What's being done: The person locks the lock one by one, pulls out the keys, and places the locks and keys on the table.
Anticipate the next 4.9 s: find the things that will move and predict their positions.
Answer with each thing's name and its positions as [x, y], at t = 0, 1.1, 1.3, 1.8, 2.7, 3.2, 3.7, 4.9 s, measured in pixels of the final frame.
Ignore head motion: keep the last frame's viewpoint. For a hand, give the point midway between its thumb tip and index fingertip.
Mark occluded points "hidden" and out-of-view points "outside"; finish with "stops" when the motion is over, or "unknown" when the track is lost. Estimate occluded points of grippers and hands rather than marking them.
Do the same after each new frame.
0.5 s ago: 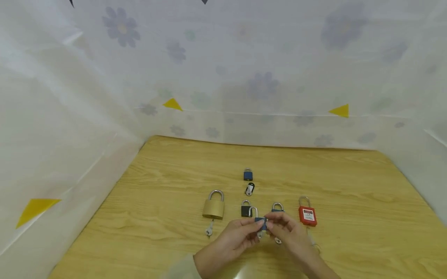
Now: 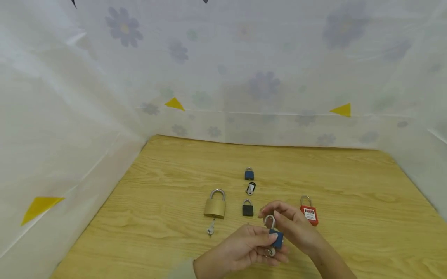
small blue padlock: [275, 236] [266, 223] [265, 223] [267, 224] [263, 211] [264, 211] [259, 206] hidden
small silver key on ring: [272, 251] [265, 239] [264, 238] [266, 239] [264, 226] [265, 227] [262, 227] hidden
left hand: [285, 238] [274, 227] [273, 225] [275, 226] [269, 211] [271, 211] [264, 205] unknown
right hand: [271, 213] [267, 213] [266, 213] [269, 218] [267, 226] stops

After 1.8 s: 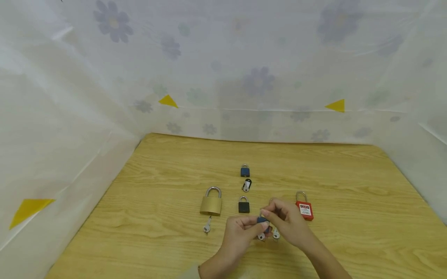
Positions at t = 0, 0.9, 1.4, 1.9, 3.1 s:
small blue padlock: [263, 221] [259, 208] [260, 208] [255, 203] hidden
small silver key on ring: [262, 236] [261, 222] [261, 223] [258, 224] hidden
left hand: [271, 223] [265, 207] [267, 208] [260, 202] unknown
right hand: [265, 215] [263, 222] stops

